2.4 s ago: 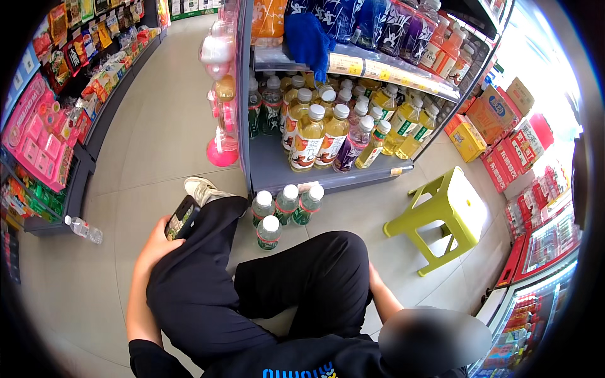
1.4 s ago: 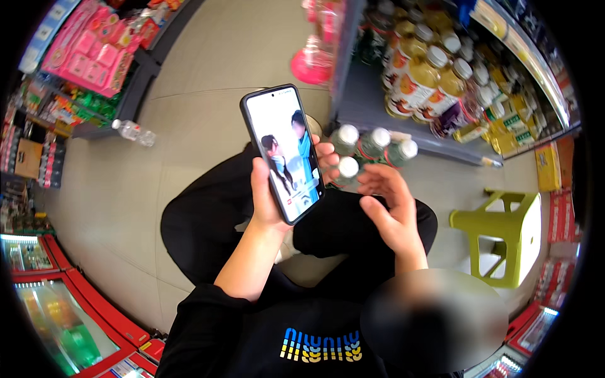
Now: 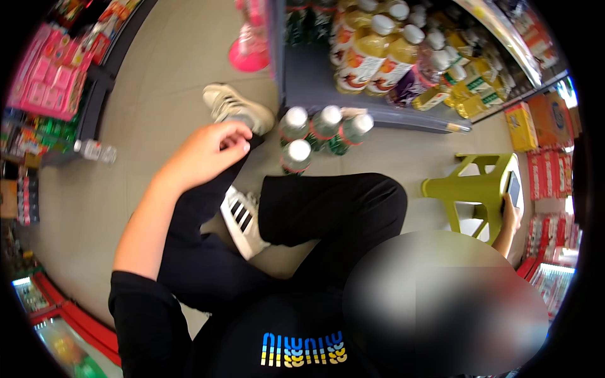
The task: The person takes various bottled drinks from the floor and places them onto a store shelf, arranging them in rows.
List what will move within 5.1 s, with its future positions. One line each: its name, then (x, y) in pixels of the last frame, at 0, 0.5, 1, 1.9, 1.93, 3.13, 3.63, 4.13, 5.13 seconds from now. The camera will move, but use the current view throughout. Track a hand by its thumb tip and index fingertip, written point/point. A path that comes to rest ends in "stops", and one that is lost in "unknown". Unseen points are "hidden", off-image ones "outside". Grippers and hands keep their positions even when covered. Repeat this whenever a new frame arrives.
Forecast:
green-label water bottle: (300, 15) (300, 15) (300, 15) (300, 15) (300, 15) (300, 15) hidden hidden (317, 62)
left hand: (245, 149)/(247, 140) (234, 138)/(212, 134) (229, 144)/(221, 143) (249, 214)/(214, 180) (260, 216)/(224, 180) (322, 210)/(309, 202) (318, 152)/(317, 167) (273, 110)/(280, 128) (330, 68)/(325, 52)
right hand: (505, 197)/(509, 207) (445, 167)/(450, 159) (394, 270)/(401, 260) (366, 298)/(384, 285) (365, 298)/(384, 285) (428, 233)/(429, 227) (312, 3)/outside (285, 1)/outside (314, 70)/(327, 48)

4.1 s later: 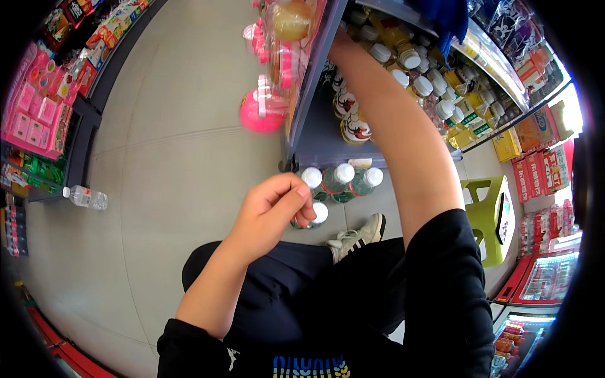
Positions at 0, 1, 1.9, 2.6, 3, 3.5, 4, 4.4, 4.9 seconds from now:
green-label water bottle: hidden (320, 113) (339, 144) (263, 172) (265, 168) (262, 162) stops
green-label water bottle: (326, 58) (326, 58) (326, 58) (326, 58) (326, 58) (326, 58) (326, 58) (322, 64) (333, 70)
left hand: (301, 186)/(308, 203) (344, 126)/(336, 106) (327, 205)/(333, 155) (262, 145)/(268, 149) (260, 139)/(267, 138) (259, 155)/(263, 148) (338, 139)/(340, 126) (331, 137)/(332, 124) (327, 52)/(333, 55)
right hand: (287, 43)/(290, 25) (326, 126)/(339, 102) (339, 204)/(346, 153) (260, 160)/(259, 146) (259, 154)/(256, 139) (313, 159)/(306, 149) (327, 71)/(330, 54) (314, 32)/(328, 15) (310, 56)/(316, 54)

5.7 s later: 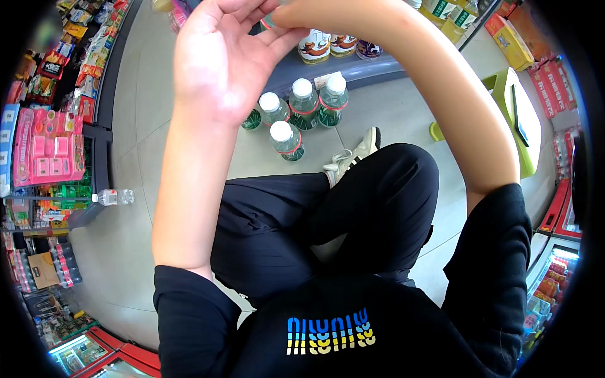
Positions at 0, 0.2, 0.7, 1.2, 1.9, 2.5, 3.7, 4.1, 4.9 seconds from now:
green-label water bottle: (266, 24) (257, 55) (218, 127) (247, 129) stops
green-label water bottle: (228, 4) (228, 4) (228, 4) (228, 4) (228, 4) (228, 4) hidden (245, 32) (268, 30)
left hand: outside (153, 12)/outside (160, 127)/(192, 103) (215, 108)/(233, 109) (222, 118)/(229, 118) (244, 88)/(250, 79) (264, 50)/(275, 44) (244, 47)/(256, 42) (185, 39)/(266, 14)
right hand: (280, 10)/outside (266, 24)/outside (209, 120)/(199, 97) (241, 123)/(231, 108) (241, 107)/(242, 104) (270, 40)/(269, 33) (229, 8)/outside (255, 49)/(252, 30) (266, 41)/(294, 1)

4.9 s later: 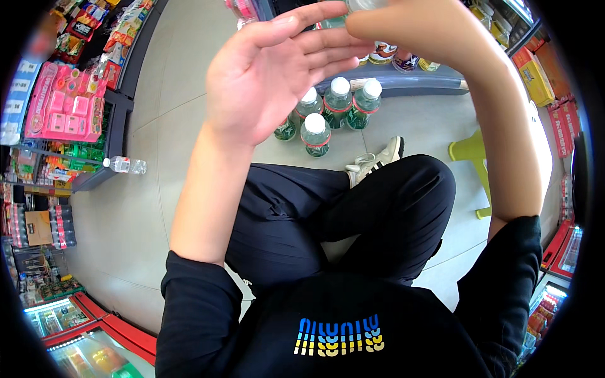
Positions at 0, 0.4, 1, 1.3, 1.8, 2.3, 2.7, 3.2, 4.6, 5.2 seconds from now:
green-label water bottle: (346, 21) (194, 98) (234, 103) (247, 104) stops
green-label water bottle: outside outside outside outside outside outside outside outside (314, 47) (331, 57)
left hand: (264, 9)/(334, 8) (111, 111)/(179, 57) (206, 95)/(225, 88) (222, 90)/(238, 89) (222, 92)/(236, 91) (255, 76)/(268, 76) (307, 57)/(318, 55) (308, 63)/(319, 63) (320, 63)/(318, 50) (382, 142)/(391, 50)
right hand: (341, 30)/(368, 3) (186, 82)/(191, 45) (230, 91)/(225, 82) (243, 89)/(240, 83) (238, 90)/(232, 82) (282, 77)/(283, 73) (319, 40)/(319, 31) outside (320, 61)/(320, 38) (405, 53)/(394, 18)

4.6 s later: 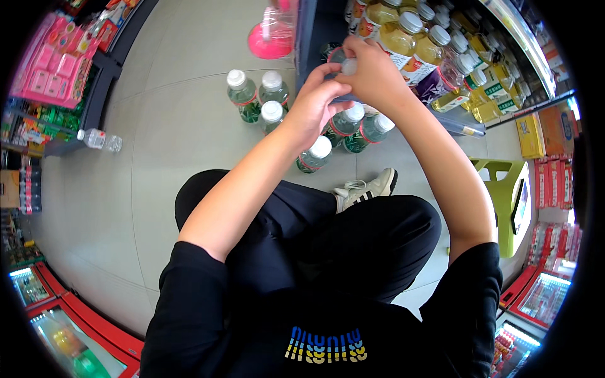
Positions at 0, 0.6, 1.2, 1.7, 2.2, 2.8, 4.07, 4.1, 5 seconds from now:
green-label water bottle: (339, 62) (382, 96) (213, 114) (228, 98) (241, 132) (246, 136) (240, 118) stops
left hand: (346, 85)/(343, 67) (435, 244)/(451, 120) (181, 81)/(205, 55) (203, 77)/(232, 81) (229, 85)/(245, 100) (245, 90)/(252, 114) (275, 123)/(274, 122) (275, 124)/(274, 123) (428, 5)/outside
right hand: (342, 79)/(349, 54) (461, 126)/(466, 87) (254, 45)/(253, 32) (225, 83)/(234, 72) (231, 96)/(242, 95) (238, 103)/(241, 106) (394, 13)/(408, 15) (393, 14)/(408, 16) outside

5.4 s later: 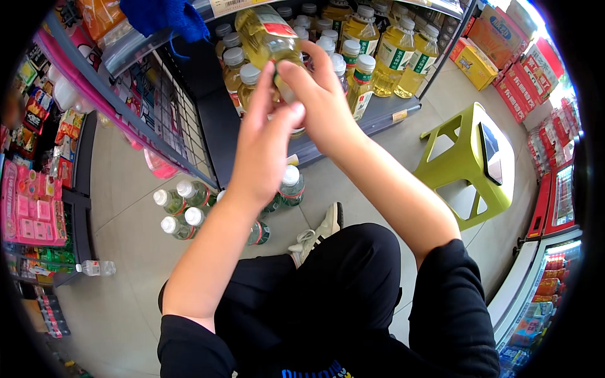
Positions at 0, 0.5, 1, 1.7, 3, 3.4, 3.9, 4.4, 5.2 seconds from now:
yellow tea bottle: (271, 47) (300, 199) (233, 208) (275, 223) (379, 147) (403, 114) (394, 156) (389, 144) (372, 157)
left hand: (295, 105)/(273, 66) (282, 200)/(271, 159) (235, 215)/(247, 187) (290, 254)/(263, 204) (293, 247)/(293, 235) (295, 246)/(296, 233) (293, 245)/(296, 228) (295, 246)/(296, 221) (304, 243)/(305, 228)
right hand: (284, 64)/(296, 45) (364, 193)/(325, 168) (255, 150)/(245, 161) (252, 194)/(263, 184) (385, 132)/(393, 121) (411, 90)/(418, 81) (399, 136)/(407, 125) (396, 129)/(405, 117) (346, 91)/(354, 83)

